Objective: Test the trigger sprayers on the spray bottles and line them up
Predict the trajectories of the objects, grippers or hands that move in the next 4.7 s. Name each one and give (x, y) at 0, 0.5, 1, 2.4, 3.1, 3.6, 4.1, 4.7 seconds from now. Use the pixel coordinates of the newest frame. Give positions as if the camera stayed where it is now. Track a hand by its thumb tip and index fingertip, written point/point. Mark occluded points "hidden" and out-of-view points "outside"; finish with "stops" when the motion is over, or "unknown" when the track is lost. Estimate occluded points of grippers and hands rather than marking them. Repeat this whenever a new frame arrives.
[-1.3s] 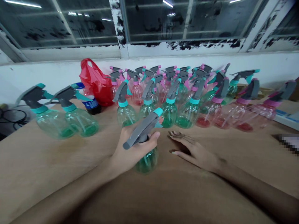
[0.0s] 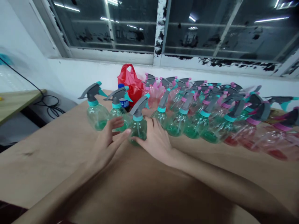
green spray bottle with grey and teal trigger: (138, 121) (138, 113) (139, 111) (138, 108) stops
green spray bottle with grey and teal trigger: (161, 113) (161, 113) (161, 113) (160, 137) (194, 149) (199, 146) (197, 146) (193, 147)
left hand: (128, 130)/(123, 118) (121, 131)/(119, 124) (123, 125)/(122, 116) (175, 135)/(166, 113) (205, 141)/(216, 130) (212, 141)/(220, 137) (209, 141)/(217, 141) (206, 140)/(210, 137)
right hand: (135, 136)/(144, 117) (134, 126)/(142, 111) (136, 124)/(144, 107) (154, 151)/(165, 135) (208, 174)/(200, 147) (208, 171)/(199, 148) stops

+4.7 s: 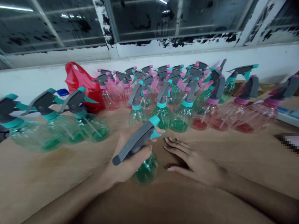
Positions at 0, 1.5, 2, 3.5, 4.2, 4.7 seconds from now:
left hand: (150, 145)/(159, 138) (152, 145)/(165, 137) (148, 145)/(156, 142) (152, 143)/(161, 141) (148, 144)/(154, 143) (150, 142)/(156, 143)

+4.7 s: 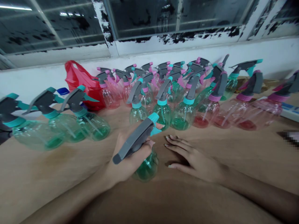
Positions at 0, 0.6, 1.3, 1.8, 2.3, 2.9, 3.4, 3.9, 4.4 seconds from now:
left hand: (150, 140)/(156, 141) (150, 140)/(158, 143) (150, 143)/(163, 141) (153, 143)/(169, 134) unknown

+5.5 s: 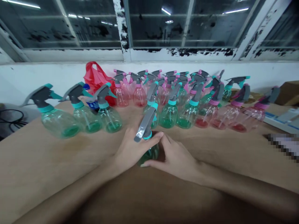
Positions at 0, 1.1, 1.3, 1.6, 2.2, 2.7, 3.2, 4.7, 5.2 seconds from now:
green spray bottle with grey and teal trigger: (147, 139) (128, 111) (128, 108) stops
green spray bottle with grey and teal trigger: (152, 106) (152, 106) (152, 106) (152, 106) (149, 112) (157, 145) (159, 139) (161, 131) (162, 131)
left hand: (160, 133)/(155, 129) (118, 138)/(121, 132) (122, 133)/(126, 130) (132, 130)/(135, 125) (140, 125)/(140, 121) (175, 135)/(171, 119) (165, 130)/(174, 118) (168, 126)/(176, 120) (169, 126)/(177, 115)
right hand: (145, 163)/(152, 138) (128, 125)/(135, 108) (133, 125)/(138, 113) (151, 115)/(159, 107) (146, 120)/(155, 110) (146, 171)/(160, 139) (176, 159)/(172, 137) unknown

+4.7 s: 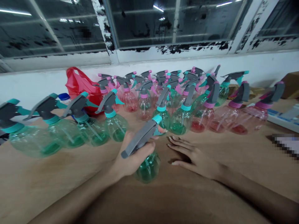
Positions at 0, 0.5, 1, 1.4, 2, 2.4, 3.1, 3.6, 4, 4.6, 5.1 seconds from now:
left hand: (153, 142)/(163, 134) (156, 142)/(165, 127) (156, 142)/(165, 128) (156, 142)/(169, 138) (153, 147)/(159, 145) (153, 138)/(157, 143) (155, 137)/(161, 138) (154, 137)/(159, 140) (153, 141)/(161, 143) (153, 143)/(158, 144) (154, 139)/(158, 144)

